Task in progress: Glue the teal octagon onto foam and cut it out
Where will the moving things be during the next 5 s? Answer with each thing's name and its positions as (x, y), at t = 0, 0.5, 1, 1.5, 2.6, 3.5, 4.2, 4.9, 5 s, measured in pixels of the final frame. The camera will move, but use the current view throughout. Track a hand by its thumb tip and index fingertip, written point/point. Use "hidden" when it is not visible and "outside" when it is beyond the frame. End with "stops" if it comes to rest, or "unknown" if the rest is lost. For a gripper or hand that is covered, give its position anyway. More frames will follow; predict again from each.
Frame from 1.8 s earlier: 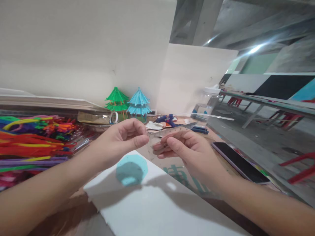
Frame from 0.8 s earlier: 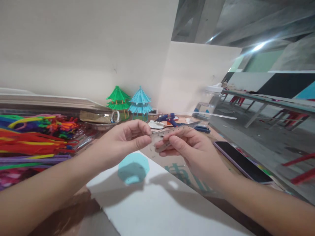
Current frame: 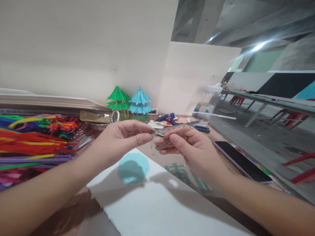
clear tape strip: (162, 136) (161, 138) (161, 137) (150, 141) (149, 157) hidden hidden (129, 169) (129, 169)
white foam sheet: (161, 202) (161, 202) (161, 202) (161, 202) (173, 214) outside (158, 216) outside outside
teal paper octagon: (133, 168) (133, 168) (133, 168) (133, 168) (137, 169) (130, 189) (132, 200) stops
left hand: (155, 137)/(150, 131) (152, 136)/(144, 137) (147, 118)/(136, 126) (142, 130)/(134, 141) (140, 164)/(146, 151) (139, 155)/(142, 156) (124, 169)/(132, 164) (121, 180)/(129, 174) (121, 181)/(130, 175)
right hand: (169, 134)/(166, 136) (168, 136)/(166, 139) (169, 133)/(167, 136) (162, 136)/(157, 142) (157, 175)/(151, 157) (148, 218)/(136, 179) (137, 204)/(130, 171) (142, 197)/(132, 176) (142, 197)/(132, 176)

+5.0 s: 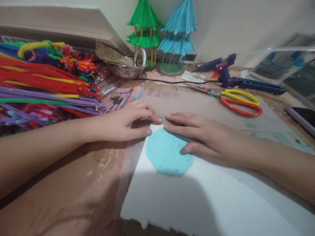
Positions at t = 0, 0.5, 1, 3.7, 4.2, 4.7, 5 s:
teal paper octagon: (169, 152) (169, 152) (169, 152) hidden hidden hidden outside
scissors with red and yellow handles: (229, 98) (229, 98) (229, 98) (222, 90) outside outside (284, 104)
right hand: (180, 151)/(163, 129) (178, 153)/(160, 131) (179, 153)/(163, 130) (221, 90)/(215, 74) unknown

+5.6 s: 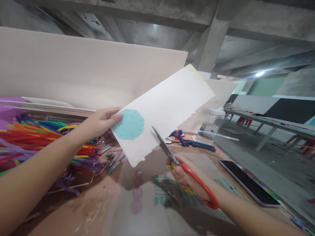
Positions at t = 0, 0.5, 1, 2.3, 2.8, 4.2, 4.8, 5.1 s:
white foam sheet: (161, 113) (161, 113) (169, 121) (170, 123) (173, 129) (178, 126) (176, 130) (176, 135)
teal paper octagon: (129, 125) (133, 117) (139, 124) (138, 124) (142, 131) (143, 131) (143, 133) (146, 137)
scissors with red and yellow handles: (181, 168) (181, 167) (183, 169) (184, 174) (184, 172) (188, 170) (187, 171) (189, 169)
left hand: (128, 115)/(131, 113) (130, 111)/(131, 115) (142, 127)/(142, 126) (140, 128)/(138, 130) (145, 135)/(146, 134) (146, 136)/(148, 131) (145, 137)/(147, 132) (147, 144)/(149, 138)
right hand: (174, 166)/(167, 167) (174, 164)/(168, 165) (184, 161)/(169, 168) (186, 160)/(164, 171) (183, 158)/(172, 177) (186, 160)/(179, 174) (182, 157)/(177, 174) (188, 153)/(176, 171)

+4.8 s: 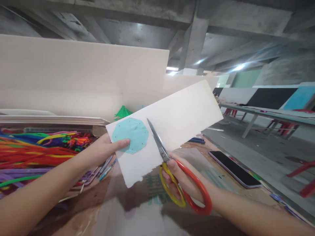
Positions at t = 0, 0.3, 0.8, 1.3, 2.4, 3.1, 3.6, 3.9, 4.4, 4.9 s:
white foam sheet: (162, 129) (163, 135) (163, 139) (145, 162) (122, 152) (128, 134) (133, 142) (151, 188) (119, 130) (150, 145)
teal paper octagon: (130, 136) (134, 140) (135, 142) (138, 149) hidden (127, 126) (132, 133) (135, 188) (118, 123) (144, 144)
scissors with red and yellow handles: (174, 169) (175, 167) (175, 169) (176, 166) (155, 190) stops
large white foam offcut: hidden hidden hidden (188, 136) hidden (189, 171) (195, 173) (137, 88) hidden hidden
left hand: (131, 140)/(135, 135) (134, 147)/(137, 141) (136, 146)/(139, 142) (138, 153)/(142, 149) (123, 145)/(119, 141) (127, 133)/(125, 128) (131, 140)/(130, 134) (107, 192)/(125, 171) (109, 124)/(116, 124) (133, 138)/(132, 140)
right hand: (167, 156)/(166, 173) (172, 151)/(165, 170) (166, 155)/(162, 168) (170, 148)/(167, 173) unknown

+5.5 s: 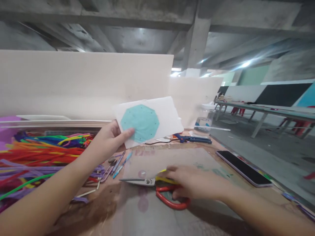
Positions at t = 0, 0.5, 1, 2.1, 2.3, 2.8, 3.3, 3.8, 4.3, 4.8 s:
white foam sheet: (149, 122) (134, 108) (143, 120) (150, 124) (150, 124) (150, 123) (150, 125) (155, 130) (156, 130) (154, 132)
teal paper octagon: (140, 123) (125, 112) (135, 122) (142, 127) (143, 127) (143, 127) (142, 127) (148, 132) stops
scissors with red and yellow handles: (161, 186) (169, 170) hidden hidden (183, 164) stops
left hand: (140, 129)/(134, 131) (123, 116)/(121, 116) (137, 126)/(131, 125) (146, 131)/(137, 130) (147, 131)/(138, 131) (145, 130)/(139, 130) (145, 134)/(137, 134) (150, 140)/(143, 138) stops
right hand: (174, 195)/(157, 178) (162, 182)/(152, 163) unknown

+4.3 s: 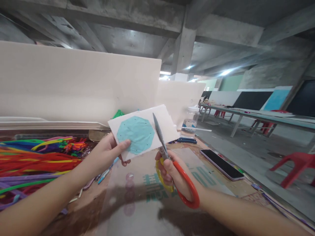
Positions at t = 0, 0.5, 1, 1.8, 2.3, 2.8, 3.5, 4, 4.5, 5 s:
white foam sheet: (143, 132) (141, 134) (139, 134) (142, 140) (131, 138) (131, 138) (132, 137) (126, 151) (131, 151) (129, 136)
teal paper octagon: (135, 135) (134, 135) (132, 134) (138, 140) (131, 139) (131, 139) (131, 139) (124, 151) (130, 151) (128, 135)
scissors with red and yellow handles: (171, 164) (169, 164) (168, 166) (168, 163) (176, 181) (161, 186) stops
left hand: (138, 142)/(131, 141) (136, 142)/(129, 142) (132, 143)/(126, 139) (137, 150)/(129, 145) (129, 145)/(124, 144) unknown
right hand: (163, 158)/(157, 162) (162, 156)/(156, 164) (166, 152)/(151, 164) (160, 153)/(154, 161) (159, 168)/(164, 183) (162, 182)/(154, 174) (157, 153)/(152, 153) (188, 180)/(184, 183) (144, 152)/(146, 156) (167, 186)/(157, 169)

